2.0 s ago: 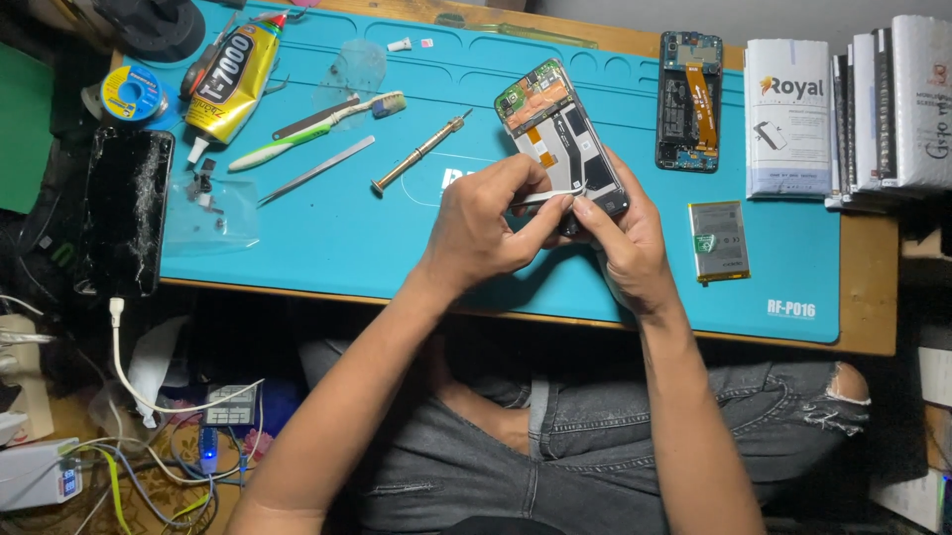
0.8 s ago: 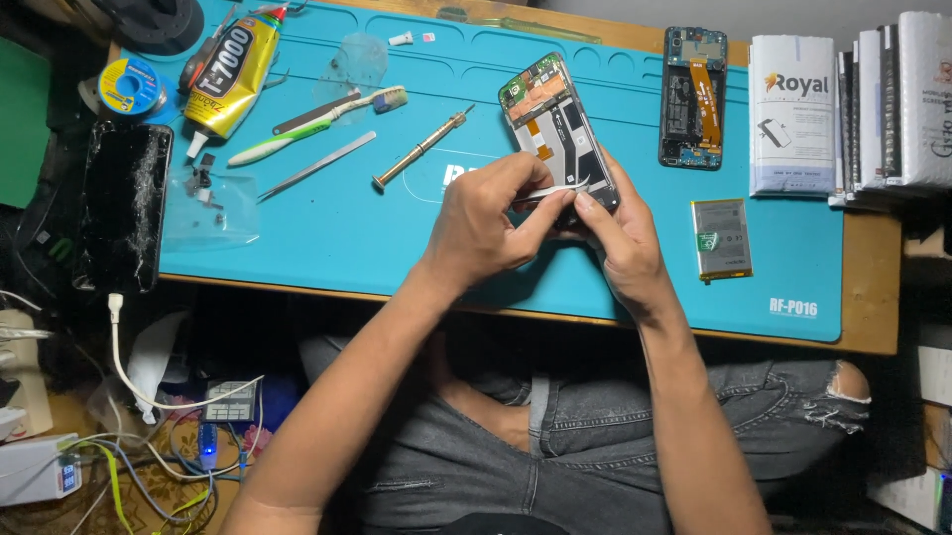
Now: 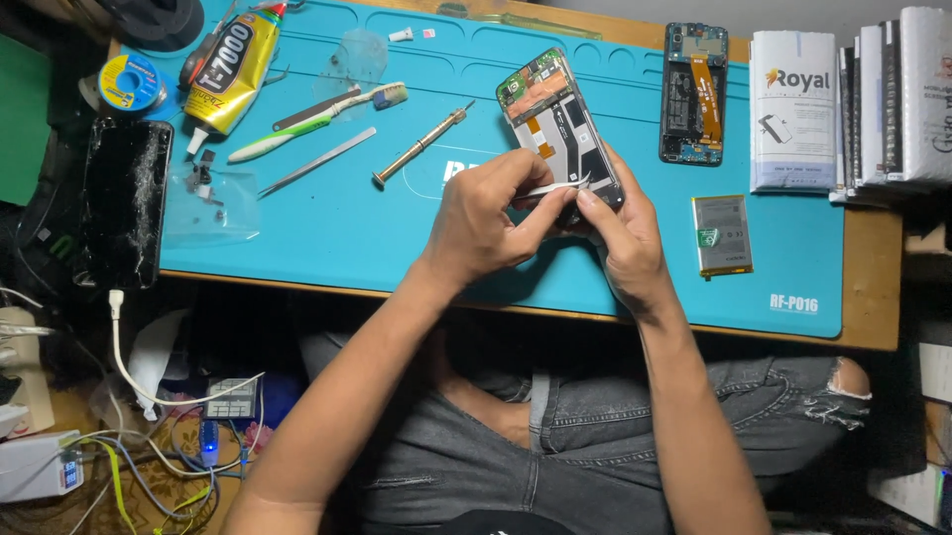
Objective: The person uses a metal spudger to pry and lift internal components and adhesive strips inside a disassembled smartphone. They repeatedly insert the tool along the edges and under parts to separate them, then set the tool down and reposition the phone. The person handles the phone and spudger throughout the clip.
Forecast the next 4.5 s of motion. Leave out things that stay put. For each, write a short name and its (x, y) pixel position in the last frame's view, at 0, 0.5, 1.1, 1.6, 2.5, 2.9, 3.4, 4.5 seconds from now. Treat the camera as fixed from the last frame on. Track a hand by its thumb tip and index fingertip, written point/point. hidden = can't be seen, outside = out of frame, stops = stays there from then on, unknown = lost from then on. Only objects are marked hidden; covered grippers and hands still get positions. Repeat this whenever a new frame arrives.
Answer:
disassembled smartphone with green circuit board and empty battery bay: (561, 138) (554, 134) (593, 118) (588, 120) (624, 168) (617, 177) (614, 177) (624, 175)
curved-tip metal tweezers (pry tool): (546, 189) (538, 184) (335, 126) (331, 135) stops
left hand: (568, 185)/(542, 195) (562, 183)/(541, 192) (343, 131)/(340, 117) (601, 181)/(604, 158) (640, 216)/(638, 196) (636, 209)/(629, 199) (642, 198)/(626, 192) (633, 227)/(645, 199)
right hand: (590, 193)/(590, 137) (590, 195)/(585, 146) (614, 177)/(611, 118) (652, 173)/(611, 126) (670, 163)/(633, 93) (657, 164)/(620, 92) (650, 150)/(620, 175) (665, 161)/(606, 147)

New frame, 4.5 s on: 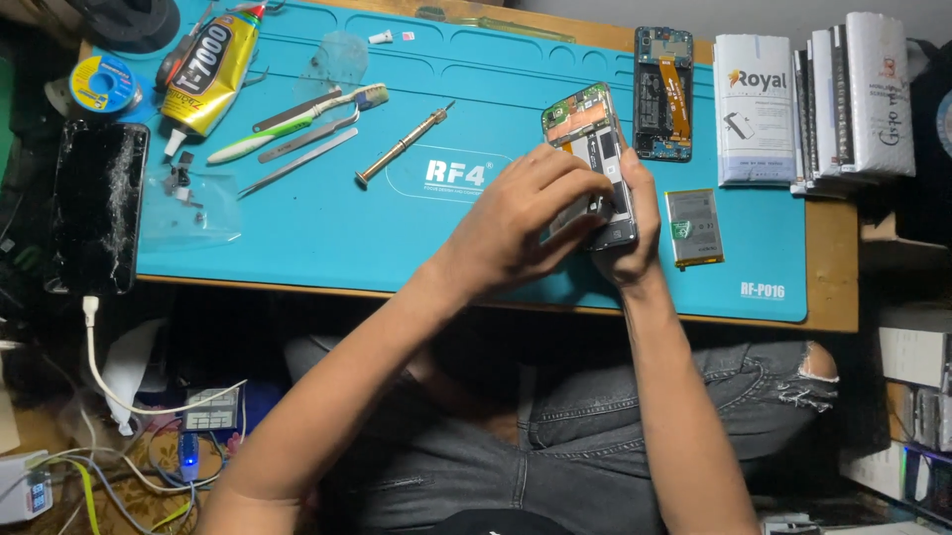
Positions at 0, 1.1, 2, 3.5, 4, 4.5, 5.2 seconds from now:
disassembled smartphone with green circuit board and empty battery bay: (592, 166) (584, 160) (576, 151) (585, 162) (586, 163) (592, 161) (579, 165)
left hand: (602, 214)/(611, 186) (607, 185)/(597, 187) (591, 161)/(583, 168) (432, 156)/(445, 143) (396, 167)/(425, 155) (329, 179)/(325, 175) (126, 154)/(138, 160)
right hand: (630, 151)/(574, 140) (627, 184)/(613, 144) (616, 156)/(605, 103) (632, 145)/(576, 101) (632, 146)/(580, 97) (637, 146)/(575, 112) (615, 151)/(560, 104)

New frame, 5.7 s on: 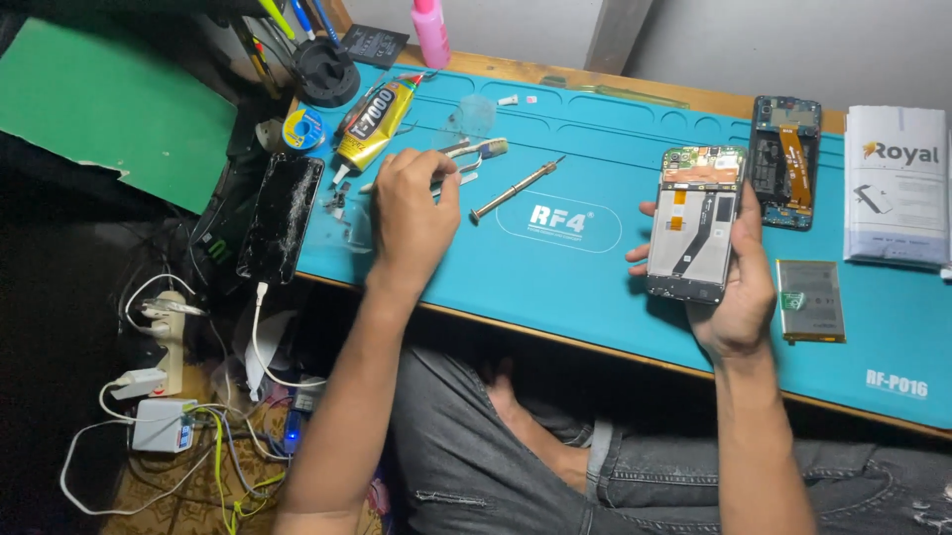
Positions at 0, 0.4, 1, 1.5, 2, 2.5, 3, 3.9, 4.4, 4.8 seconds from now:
disassembled smartphone with green circuit board and empty battery bay: (695, 224) (695, 225) (674, 228) (664, 227) (663, 230) (660, 230) (661, 233) (666, 229) stops
curved-tip metal tweezers (pry tool): (443, 177) (449, 176) (643, 237) (644, 235) (641, 235) (638, 234) (641, 230) (649, 226) stops
left hand: (451, 179)/(451, 171) (463, 176)/(456, 171) (662, 239)/(658, 235) (661, 235)/(654, 233) (660, 238)/(653, 236) (657, 233)/(653, 235) (658, 235)/(650, 233) (667, 230)/(658, 230) stops
right hand: (731, 226)/(723, 155) (733, 225)/(714, 158) (707, 241)/(701, 190) (679, 240)/(680, 195) (678, 238)/(675, 194) (673, 238)/(668, 197) (668, 242)/(668, 199) (679, 237)/(676, 200) (678, 239)/(677, 194) (682, 235)/(682, 194)

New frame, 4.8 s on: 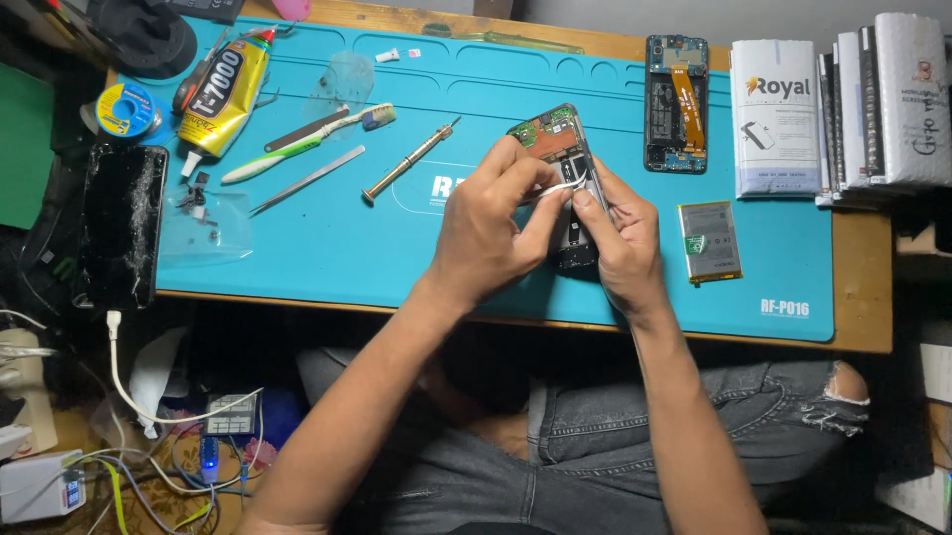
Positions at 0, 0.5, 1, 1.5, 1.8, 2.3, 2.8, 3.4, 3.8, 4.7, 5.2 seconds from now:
disassembled smartphone with green circuit board and empty battery bay: (562, 186) (563, 190) (563, 190) (607, 170) (583, 175) (578, 185) (564, 194) (554, 187) (581, 176) (578, 203) (565, 204)
curved-tip metal tweezers (pry tool): (543, 193) (534, 196) (537, 192) (451, 185) (321, 171) (330, 179) stops
left hand: (562, 190)/(557, 191) (556, 191)/(552, 194) (556, 191)/(553, 192) (458, 190)/(462, 179) (335, 162)/(324, 136) (588, 185)/(576, 172) (567, 177)/(568, 181) (552, 167)/(553, 172) (558, 171)/(558, 170) (593, 193)/(587, 181) (580, 186)/(575, 182)
right hand: (580, 194)/(576, 148) (583, 196)/(576, 150) (574, 195)/(572, 150) (667, 163)/(611, 114) (634, 176)/(592, 112) (618, 187)/(584, 132) (592, 201)/(547, 150) (581, 195)/(543, 150) (625, 191)/(592, 152) (624, 191)/(578, 183) (597, 155)/(547, 183)

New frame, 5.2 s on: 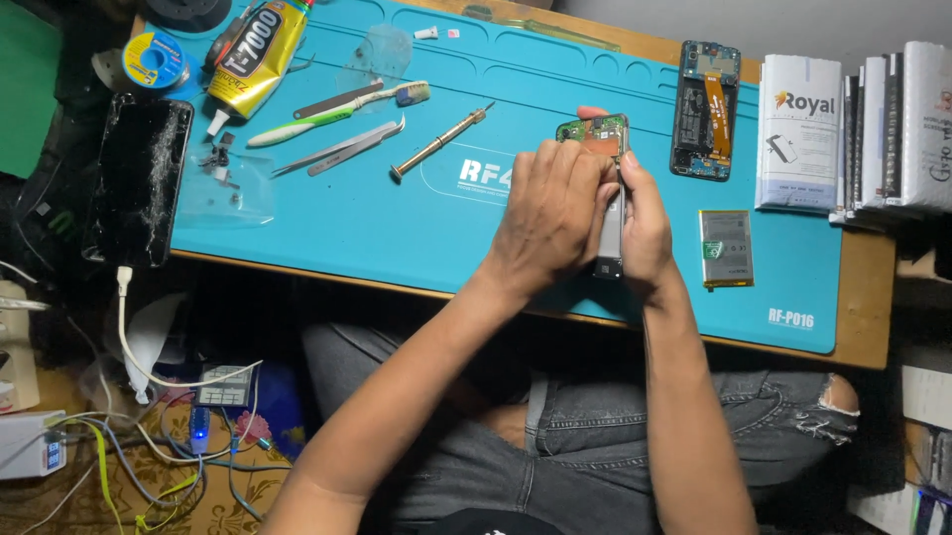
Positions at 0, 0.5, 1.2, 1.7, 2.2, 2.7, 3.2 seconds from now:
left hand: (614, 177)/(608, 173) (621, 184)/(622, 166) (612, 179)/(607, 178) (595, 160)/(589, 167) (576, 151)/(571, 161) (502, 141)/(502, 148) (248, 198)/(262, 217)
right hand: (636, 147)/(580, 172) (648, 138)/(596, 137) (628, 155)/(583, 197) (617, 147)/(577, 137) (595, 147)/(560, 109) (649, 144)/(594, 95) (655, 164)/(615, 97)

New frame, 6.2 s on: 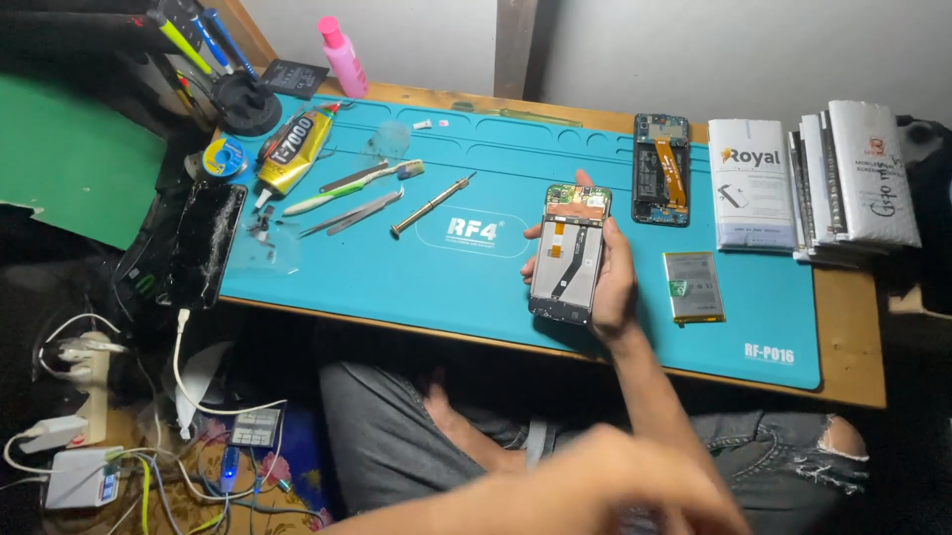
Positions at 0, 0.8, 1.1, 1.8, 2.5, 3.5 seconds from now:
disassembled smartphone with green circuit board and empty battery bay: (570, 254) (548, 255) (543, 243) (580, 242) (588, 231) (610, 171)
left hand: (670, 469)/(678, 439) (520, 247)/(523, 243) (519, 242)/(520, 237) (527, 258)/(535, 242) (523, 257)/(530, 247) (527, 262)/(533, 258)
right hand: (610, 221)/(558, 197) (595, 233)/(575, 208) (545, 253)/(564, 196) (585, 249)/(570, 196) (620, 230)/(571, 197) (589, 178)/(646, 155)

